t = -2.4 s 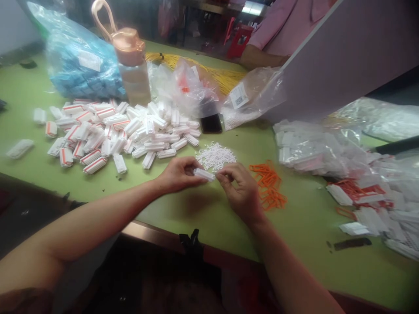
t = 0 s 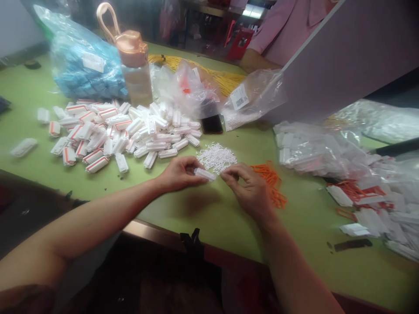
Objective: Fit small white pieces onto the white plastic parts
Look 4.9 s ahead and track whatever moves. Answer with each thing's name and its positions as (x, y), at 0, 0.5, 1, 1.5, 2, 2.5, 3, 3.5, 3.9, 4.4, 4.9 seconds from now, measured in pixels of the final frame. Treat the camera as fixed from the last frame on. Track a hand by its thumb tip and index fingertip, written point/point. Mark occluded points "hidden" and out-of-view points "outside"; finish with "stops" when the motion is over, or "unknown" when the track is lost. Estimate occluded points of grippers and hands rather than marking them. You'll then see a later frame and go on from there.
right hand: (222, 173)/(223, 176) (214, 177)/(212, 177) (221, 176)/(213, 168) (225, 172)/(217, 168) (222, 174)/(222, 177) (225, 175)/(225, 178) (216, 173)/(216, 176) (211, 173)/(209, 174) (209, 178)/(205, 174) (225, 170)/(223, 170) (222, 171)/(221, 174)

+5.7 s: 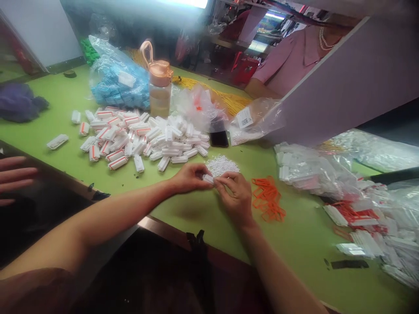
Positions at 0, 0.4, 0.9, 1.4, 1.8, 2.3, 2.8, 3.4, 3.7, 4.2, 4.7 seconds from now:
right hand: (217, 181)/(214, 180) (213, 185)/(210, 178) (230, 181)/(229, 184) (229, 182)/(227, 185) (230, 177)/(229, 182) (212, 175)/(211, 178) (209, 180)/(204, 175) (231, 179)/(229, 183) (226, 180)/(224, 182) (226, 181)/(225, 182) (216, 176)/(214, 178)

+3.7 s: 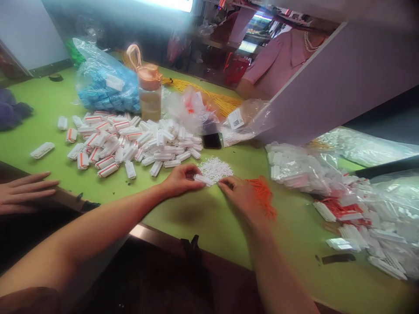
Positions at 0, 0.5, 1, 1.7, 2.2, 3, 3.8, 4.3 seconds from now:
right hand: (219, 183)/(218, 184) (220, 183)/(218, 184) (208, 180)/(207, 182) (206, 181)/(203, 181) (218, 177)/(212, 174) (212, 180)/(212, 185) (203, 184)/(199, 180) (215, 181)/(215, 184)

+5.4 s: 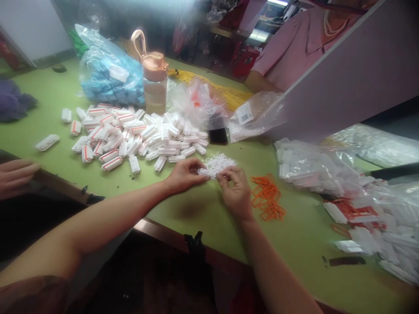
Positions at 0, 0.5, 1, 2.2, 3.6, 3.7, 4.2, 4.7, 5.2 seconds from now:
right hand: (218, 174)/(216, 175) (218, 175)/(213, 170) (218, 177)/(216, 179) (218, 175)/(217, 175) (223, 175)/(222, 177) (222, 174)/(221, 176) (216, 175)/(213, 174) (223, 171)/(216, 165) (214, 175)/(208, 175)

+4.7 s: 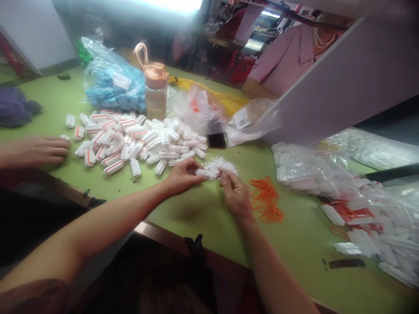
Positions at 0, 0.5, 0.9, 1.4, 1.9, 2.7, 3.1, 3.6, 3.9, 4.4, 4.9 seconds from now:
white plastic part: (207, 174) (207, 179) (208, 177) (210, 180) (208, 181) (210, 180) (210, 181) (212, 170) (195, 133) hidden hidden
left hand: (209, 179)/(201, 171) (212, 185)/(206, 177) (211, 176)/(208, 173) (211, 179)/(211, 177) (210, 180)/(211, 175) (210, 181)/(213, 175) (212, 181)/(212, 178) (209, 170)/(210, 164) (212, 185)/(213, 178) (211, 189)/(214, 182) (209, 186)/(210, 183)
right hand: (222, 174)/(215, 169) (214, 178)/(208, 179) (212, 179)/(209, 178) unknown

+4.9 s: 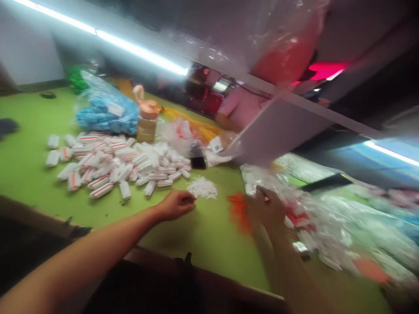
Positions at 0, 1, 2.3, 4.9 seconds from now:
clear bag of white plastic parts: (263, 183) (271, 186) hidden (164, 185)
right hand: (259, 191)/(256, 188) (288, 181)/(282, 191) (283, 222)/(274, 218) unknown

